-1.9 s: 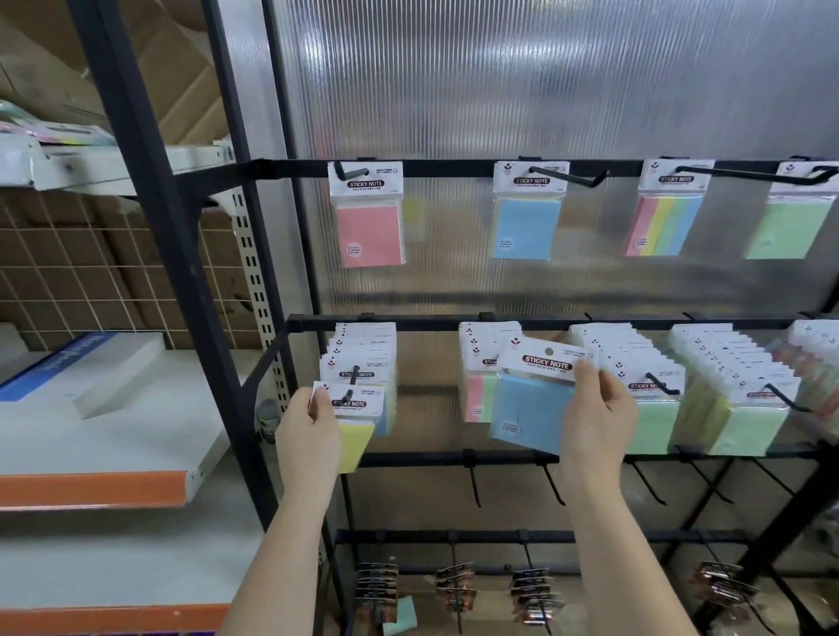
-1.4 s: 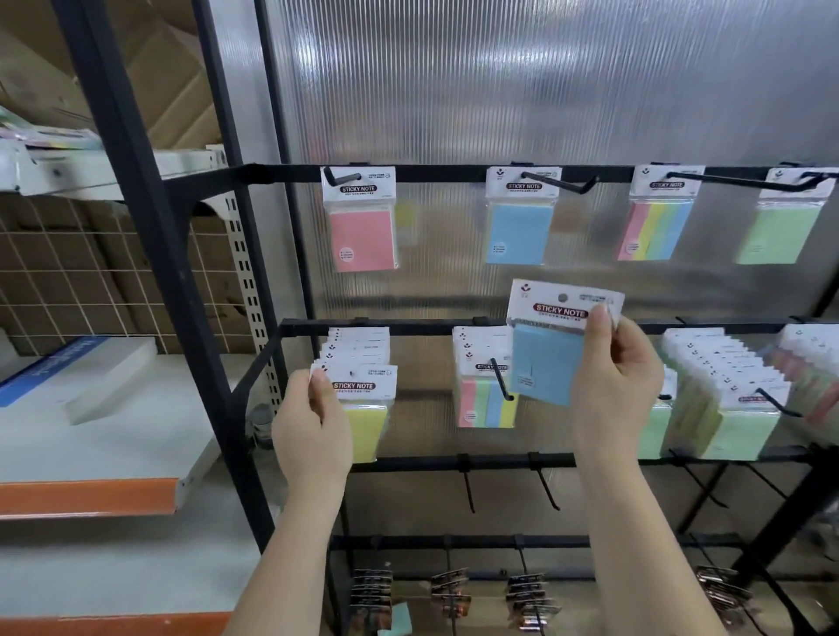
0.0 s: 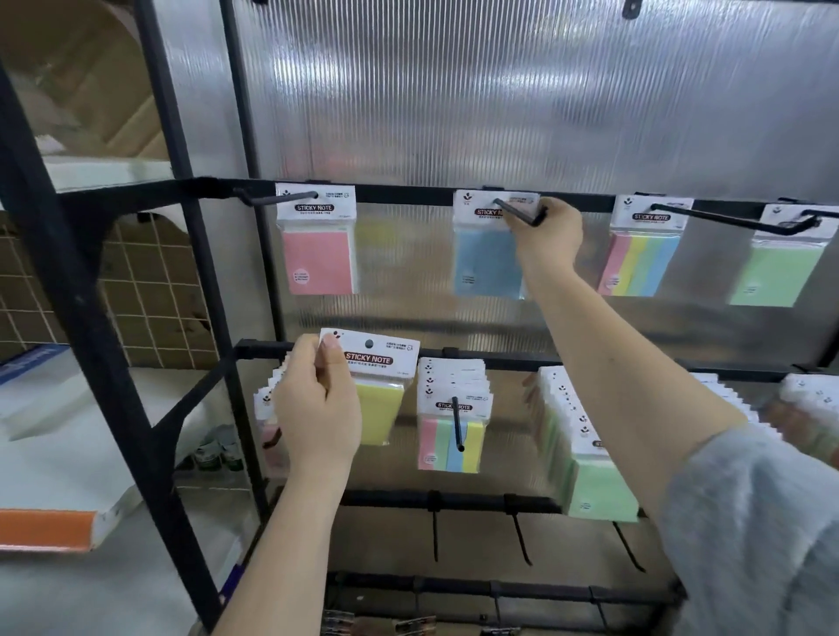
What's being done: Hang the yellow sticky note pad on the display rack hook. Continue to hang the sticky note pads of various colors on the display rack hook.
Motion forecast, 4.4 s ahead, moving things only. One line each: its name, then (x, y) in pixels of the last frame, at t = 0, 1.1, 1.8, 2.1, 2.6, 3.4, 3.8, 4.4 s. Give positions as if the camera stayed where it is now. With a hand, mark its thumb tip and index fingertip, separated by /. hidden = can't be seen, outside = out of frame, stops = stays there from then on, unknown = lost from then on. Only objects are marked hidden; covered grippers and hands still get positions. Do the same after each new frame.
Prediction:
yellow sticky note pad: (372, 391) (461, 476) outside outside outside outside outside outside
left hand: (328, 335)/(343, 360) (417, 398)/(410, 454) outside outside outside outside outside outside
right hand: (511, 203)/(515, 215) (625, 470)/(608, 472) outside outside outside outside outside outside

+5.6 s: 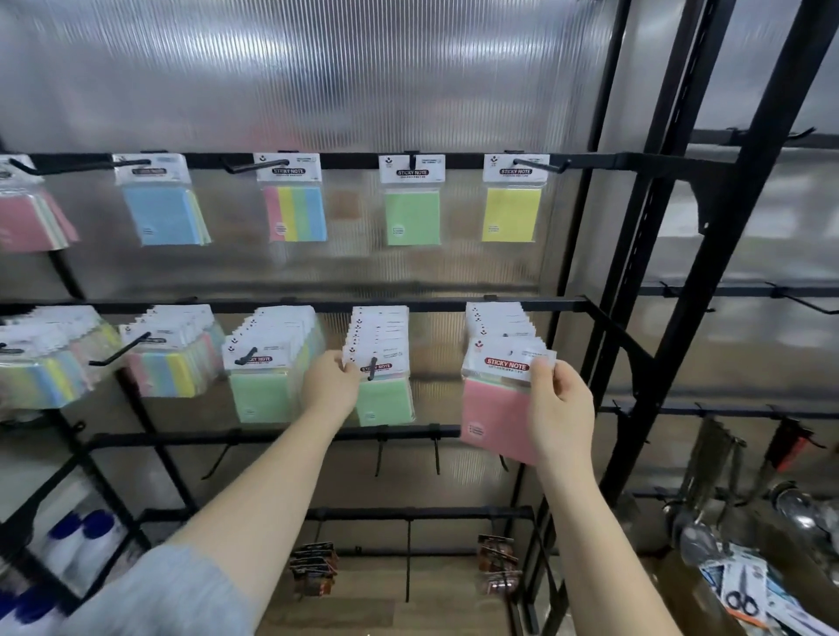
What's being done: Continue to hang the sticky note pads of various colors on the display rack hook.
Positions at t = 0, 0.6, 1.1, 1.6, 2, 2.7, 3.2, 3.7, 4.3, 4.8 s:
pink sticky note pad: (502, 407) (499, 414) (490, 412) (380, 399) (200, 401) (23, 283) outside outside outside outside
green sticky note pad: (383, 388) (386, 394) (365, 431) (197, 420) outside outside outside outside outside outside
left hand: (347, 361)/(346, 357) (363, 377)/(367, 385) (333, 384)/(339, 413) (150, 373)/(171, 396) outside outside outside outside outside outside
right hand: (546, 356)/(534, 389) (544, 365)/(521, 389) (533, 360)/(514, 384) (419, 337)/(409, 378) (234, 331)/(223, 378) (43, 240)/(40, 271) outside outside outside (16, 177)/(23, 179)

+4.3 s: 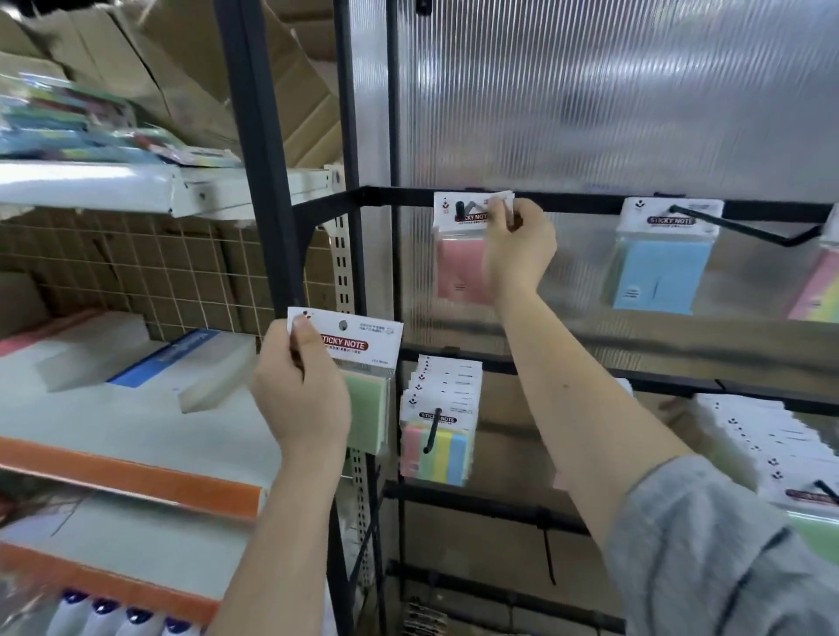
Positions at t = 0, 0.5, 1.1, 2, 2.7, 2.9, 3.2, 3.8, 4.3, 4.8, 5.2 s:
green sticky note pad: (357, 386) (379, 379) (559, 429) outside outside outside outside outside outside stops
left hand: (294, 317)/(321, 352) (319, 310)/(343, 343) (533, 346)/(505, 405) outside outside outside outside outside outside outside outside
right hand: (498, 203)/(505, 232) (533, 221)/(528, 223) (790, 472)/(761, 494) outside outside outside outside outside outside outside outside

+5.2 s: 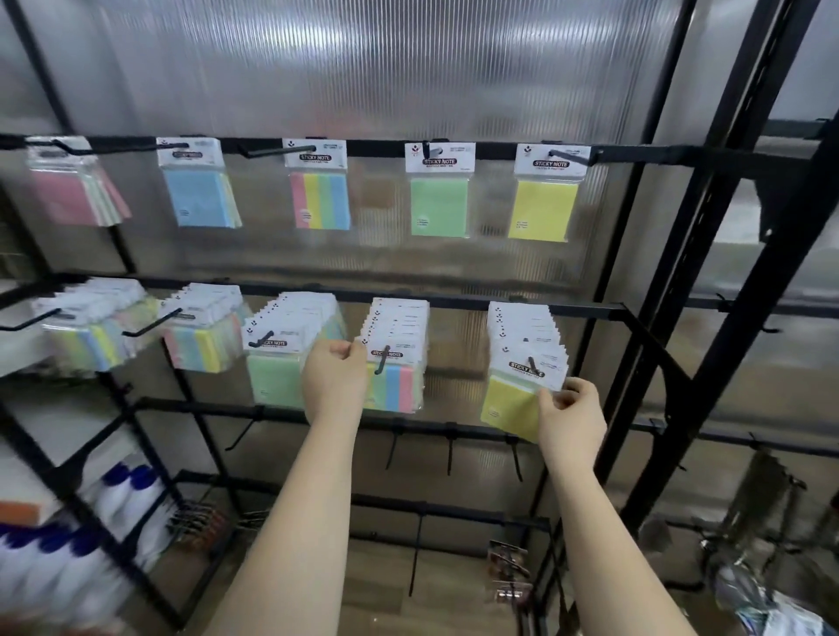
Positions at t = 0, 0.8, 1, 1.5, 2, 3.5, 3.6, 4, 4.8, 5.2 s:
yellow sticky note pad: (516, 400) (519, 412) (529, 403) (528, 390) (549, 309) (545, 201) (543, 197) (544, 199) (537, 198) (537, 198)
multicolor striped sticky note pad: (389, 378) (389, 378) (394, 378) (383, 406) (371, 392) (377, 314) (376, 315) (363, 316) (172, 230) (215, 195)
left hand: (354, 340)/(352, 347) (368, 363)/(372, 367) (364, 365)/(367, 371) (349, 368)/(355, 395) (336, 351)/(342, 384) (333, 277)/(341, 312) (329, 279)/(339, 313) (310, 282)/(324, 318) (162, 181)/(153, 228) (213, 144)/(197, 185)
right hand: (545, 388)/(560, 380) (564, 385)/(547, 415) (579, 378)/(560, 409) (577, 368)/(556, 399) (596, 273)/(571, 306) (565, 160)/(572, 162) (561, 158)/(576, 162) (566, 200)/(566, 194) (367, 340)/(390, 322) (359, 357)/(381, 337)

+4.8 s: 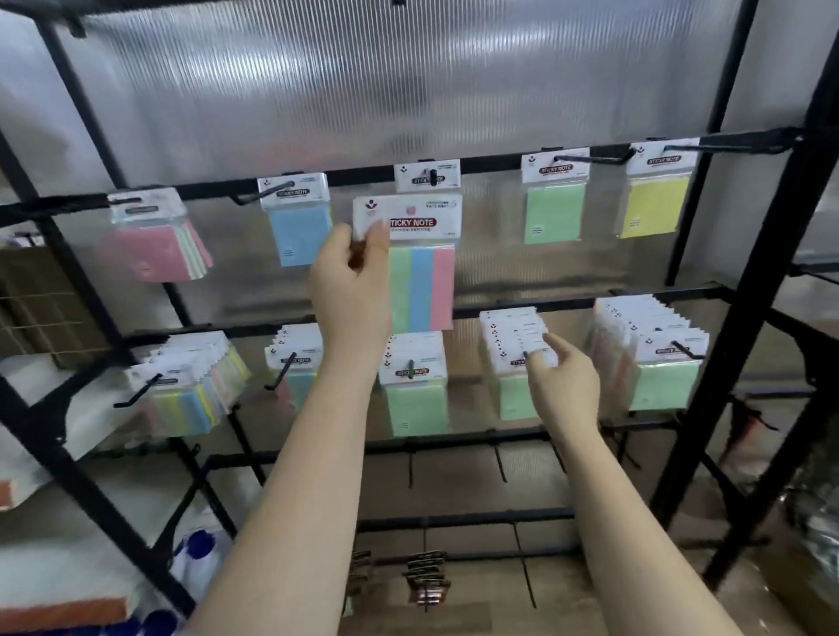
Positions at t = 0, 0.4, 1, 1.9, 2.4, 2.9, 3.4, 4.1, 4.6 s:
multicolor striped sticky note pad: (414, 266) (432, 226) (436, 223) (430, 210) stops
green sticky note pad: (417, 399) (417, 399) (417, 399) (417, 399) (417, 399) (400, 406) (396, 415) (407, 397) (410, 411)
multicolor striped sticky note pad: (296, 383) (296, 383) (296, 383) (296, 383) (296, 383) (296, 383) (296, 383) (305, 385) (294, 410)
left hand: (378, 218)/(371, 268) (407, 175)/(396, 219) (416, 182)/(415, 209) (393, 199)/(391, 206) (325, 325)/(335, 332) (284, 342)/(296, 346) (258, 360)/(270, 363) (277, 371)/(275, 382) (257, 378)/(270, 393)
right hand: (540, 353)/(545, 332) (533, 371)/(537, 348) (526, 352)/(529, 334) (507, 336)/(502, 322) (439, 387)/(430, 388) (417, 388)/(417, 395) (430, 382)/(416, 417) (445, 363)/(431, 395) (453, 376)/(432, 407)

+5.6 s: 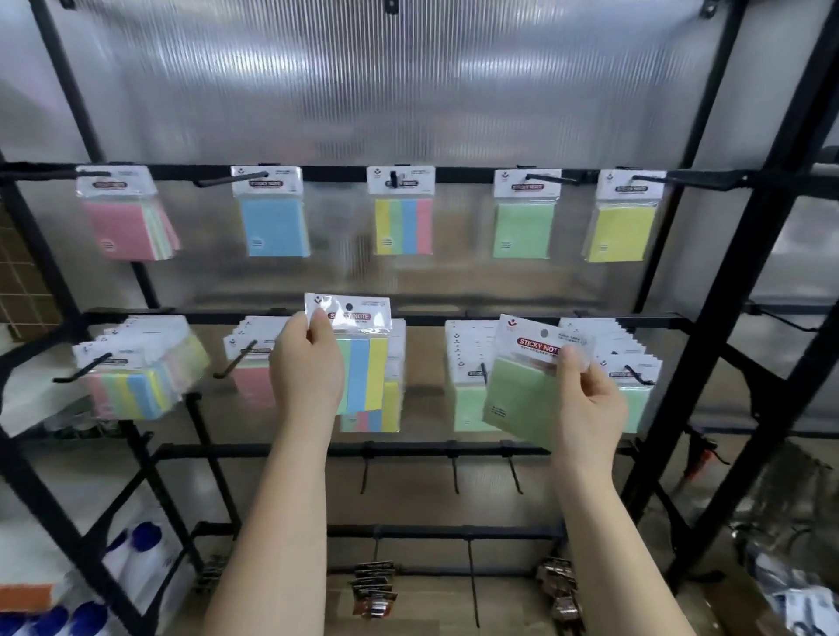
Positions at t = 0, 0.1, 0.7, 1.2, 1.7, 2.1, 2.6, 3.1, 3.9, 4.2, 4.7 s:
green sticky note pad: (527, 383) (569, 364) (604, 231) (585, 227) (538, 217) (528, 215) (536, 210) stops
multicolor striped sticky note pad: (353, 357) (397, 346) (497, 324) (476, 298) (448, 275) (437, 263) (419, 232) (421, 217) (417, 213) (414, 224) (411, 212)
left hand: (316, 308)/(319, 346) (350, 301)/(355, 340) (414, 286)/(426, 326) (405, 256)/(410, 295) (388, 232)/(396, 279) (387, 217)/(385, 262) (366, 187)/(362, 234) (372, 169)/(369, 217) (372, 162)/(359, 212) (379, 172)/(369, 216) (395, 182)/(386, 193)
right hand: (570, 342)/(547, 383) (596, 320)/(579, 362) (608, 181)/(593, 221) (589, 186)/(592, 209) (546, 181)/(556, 197) (541, 176)/(560, 183) (521, 253)/(514, 263) (486, 350)/(482, 346) (477, 362)/(468, 358) (478, 363)/(469, 359) (486, 358)/(480, 354)

